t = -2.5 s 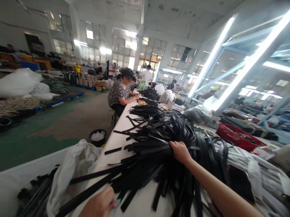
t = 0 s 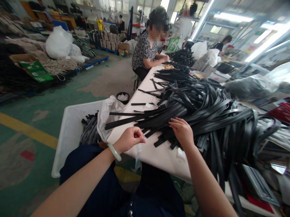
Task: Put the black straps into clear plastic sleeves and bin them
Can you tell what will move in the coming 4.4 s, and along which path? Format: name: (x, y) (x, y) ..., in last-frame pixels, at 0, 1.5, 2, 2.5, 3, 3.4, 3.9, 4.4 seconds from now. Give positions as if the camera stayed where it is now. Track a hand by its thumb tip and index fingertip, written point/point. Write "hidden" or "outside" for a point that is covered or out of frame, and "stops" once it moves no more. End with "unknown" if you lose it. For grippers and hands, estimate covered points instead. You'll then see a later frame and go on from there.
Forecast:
black strap: hidden (157, 145) (155, 146) (144, 145) (138, 148) (135, 149) (136, 146) (138, 143)
clear plastic sleeve: (138, 156) (150, 144) (146, 147) (131, 153) (101, 152) (102, 152) (125, 150) (124, 150)
left hand: (147, 141)/(140, 139) (154, 143)/(152, 145) (149, 144)/(150, 147) (138, 145)/(136, 150) (135, 145)/(137, 149) (133, 145)/(135, 148) (130, 144)/(131, 148) (129, 142)/(128, 147)
right hand: (171, 124)/(168, 123) (163, 148)/(165, 149) (162, 147)/(165, 149) (150, 141)/(154, 145) (145, 146)/(148, 147) (142, 147)/(145, 149) (140, 145)/(144, 147) (151, 134)/(155, 126)

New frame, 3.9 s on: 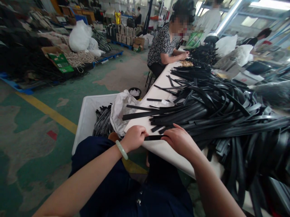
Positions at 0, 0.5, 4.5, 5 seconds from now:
black strap: (154, 137) (156, 135) (87, 128) hidden
clear plastic sleeve: (143, 139) (142, 140) (87, 128) hidden
right hand: (158, 137)/(161, 140) (172, 128)/(174, 121) (106, 101)/(108, 97) (163, 136)/(162, 126)

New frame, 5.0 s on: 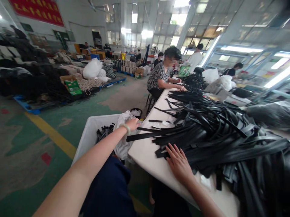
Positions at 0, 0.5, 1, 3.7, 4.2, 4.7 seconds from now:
clear plastic sleeve: (150, 126) (156, 124) (157, 141) hidden (137, 163) (135, 163)
black strap: (140, 137) (140, 137) (140, 137) (140, 137) (140, 137) (134, 145)
left hand: (140, 125)/(140, 123) (154, 124)/(153, 124) (171, 173)/(172, 169) (151, 151)/(151, 149) (127, 139)/(120, 143) (119, 145)/(115, 147)
right hand: (169, 158)/(167, 147) (173, 157)/(176, 145) (161, 154)/(161, 144) unknown

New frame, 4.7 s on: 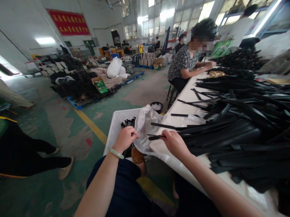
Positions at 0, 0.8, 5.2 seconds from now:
clear plastic sleeve: (156, 154) (156, 157) (148, 135)
left hand: (139, 136)/(136, 138) (144, 140)/(140, 140) (139, 152)/(137, 156)
right hand: (162, 138)/(162, 138) (156, 139)/(158, 140) (154, 157)/(150, 157)

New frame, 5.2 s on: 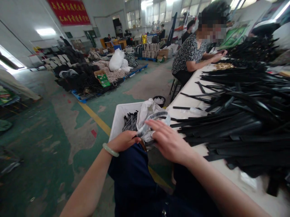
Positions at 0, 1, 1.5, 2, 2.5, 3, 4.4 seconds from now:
clear plastic sleeve: (150, 124) (125, 123) hidden hidden hidden hidden hidden
black strap: (152, 119) (125, 123) hidden hidden hidden hidden hidden
clear plastic sleeve: (197, 112) (197, 112) (197, 112) (193, 108) (192, 107) (171, 137) (162, 149)
right hand: (154, 141)/(151, 141) (126, 118)/(128, 118) (177, 106)/(179, 99) (193, 110)/(196, 107) (195, 106)/(197, 106) (161, 157)/(162, 163) (198, 140)/(196, 134)

